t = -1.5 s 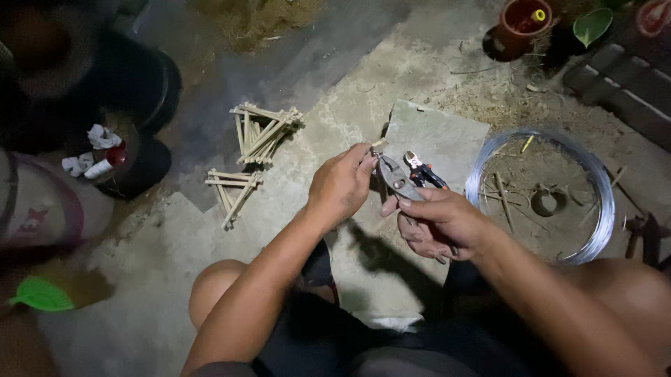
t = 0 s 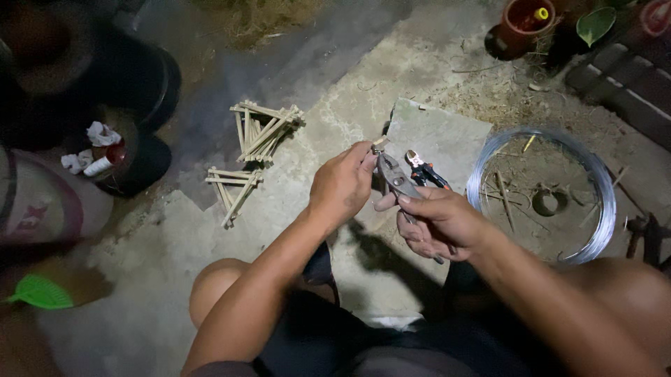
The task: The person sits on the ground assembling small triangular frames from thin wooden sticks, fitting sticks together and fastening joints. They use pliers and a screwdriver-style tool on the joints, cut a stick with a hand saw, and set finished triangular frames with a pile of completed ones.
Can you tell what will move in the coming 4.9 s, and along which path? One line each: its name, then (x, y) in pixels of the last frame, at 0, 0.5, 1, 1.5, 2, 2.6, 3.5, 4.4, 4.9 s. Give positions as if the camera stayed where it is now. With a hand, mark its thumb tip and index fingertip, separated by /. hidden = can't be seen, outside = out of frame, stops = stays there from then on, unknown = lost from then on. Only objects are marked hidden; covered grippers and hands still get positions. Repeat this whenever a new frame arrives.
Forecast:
grey metal pliers: (399, 183) (395, 178) (445, 166) (450, 146) (453, 151) stops
orange and black wire cutters: (424, 172) (424, 172) (424, 172) (424, 172) (422, 174) (381, 170) (386, 177) (388, 179) (396, 162)
wooden stick frame: (377, 147) (370, 181) (365, 167) (350, 169) (335, 156) (350, 149) (360, 143) (361, 144) (346, 166)
left hand: (374, 158)/(372, 144) (373, 168)/(369, 156) (354, 151)/(353, 138) (346, 153)/(353, 140) (329, 125)/(347, 113) (343, 129)/(351, 107) (366, 157)/(365, 125) (368, 155)/(368, 127) (333, 129)/(357, 130)
right hand: (405, 197)/(383, 208) (404, 197)/(414, 209) (442, 179)/(462, 177) (446, 154)/(466, 143) (411, 192)/(439, 161) (394, 208)/(381, 195) (389, 207)/(378, 187) (386, 208)/(378, 202) (397, 193)/(395, 171)

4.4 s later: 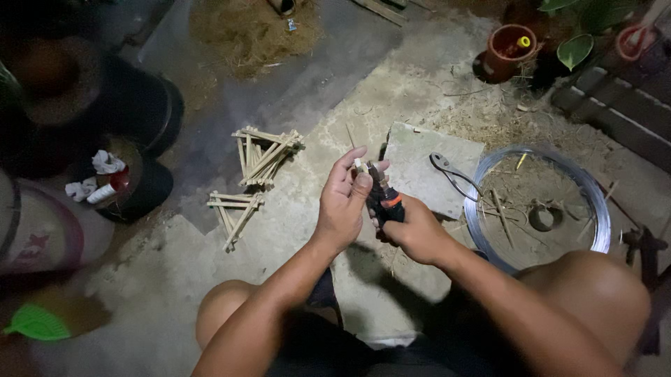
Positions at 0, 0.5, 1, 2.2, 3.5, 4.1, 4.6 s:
orange and black wire cutters: (386, 198) (393, 182) (414, 182) (419, 199) (420, 182) stops
wooden stick frame: (359, 165) (345, 187) (372, 205) (375, 217) (339, 186) (323, 173) (329, 186)
left hand: (366, 176)/(365, 149) (332, 151)/(354, 152) (369, 193)/(373, 197) (371, 212)/(374, 211) (306, 159)/(316, 158) (313, 183)/(306, 140) (312, 161)/(322, 155)
right hand: (386, 227)/(378, 221) (396, 212)/(392, 190) (416, 212)/(425, 174) (419, 217)/(430, 174) (409, 183)/(427, 174) (387, 256)/(380, 245) (362, 259)/(365, 247)

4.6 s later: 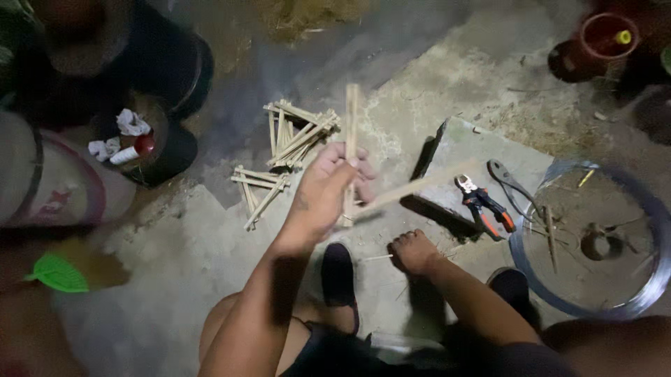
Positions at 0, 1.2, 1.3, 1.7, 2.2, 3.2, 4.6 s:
wooden stick frame: (367, 183) (398, 196) (394, 190) (389, 189) (391, 185) (392, 185) (379, 185)
left hand: (353, 153)/(363, 147) (398, 125)/(401, 121) (389, 119)/(392, 114) (383, 120)/(388, 106) (396, 131)/(383, 103) (399, 133)/(397, 138) (376, 131)/(377, 152)
right hand: (383, 255)/(387, 242) (454, 202)/(447, 199) (454, 215)/(445, 198) (446, 226)/(440, 207) (446, 224)/(445, 206) (440, 224)/(439, 210) (432, 223)/(427, 208)

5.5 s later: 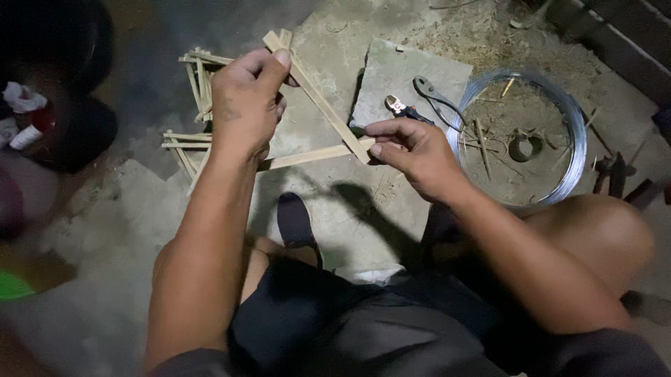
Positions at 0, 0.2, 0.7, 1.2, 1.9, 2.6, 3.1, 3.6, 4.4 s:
wooden stick frame: (301, 121) (294, 123) (237, 111) (232, 126) (279, 134) (347, 174) (349, 180) (344, 195) (345, 195)
short piece of wire: hidden hidden hidden hidden (544, 140) (394, 106) (380, 129) (382, 142) (379, 143)
left hand: (286, 53)/(293, 79) (277, 58)/(283, 81) (216, 70)/(214, 71) (209, 75)/(205, 91) (269, 86)/(266, 98) (360, 120)/(354, 124) (365, 129)/(360, 132) (366, 147)/(366, 147) (366, 142)/(365, 145)
right hand: (375, 146)/(369, 130) (437, 102)/(429, 89) (598, 158)/(594, 153) (461, 241)/(473, 233) (561, 137)/(556, 120) (403, 97)/(388, 93) (394, 134)/(390, 150) (389, 150)/(413, 164) (390, 147)/(390, 160)

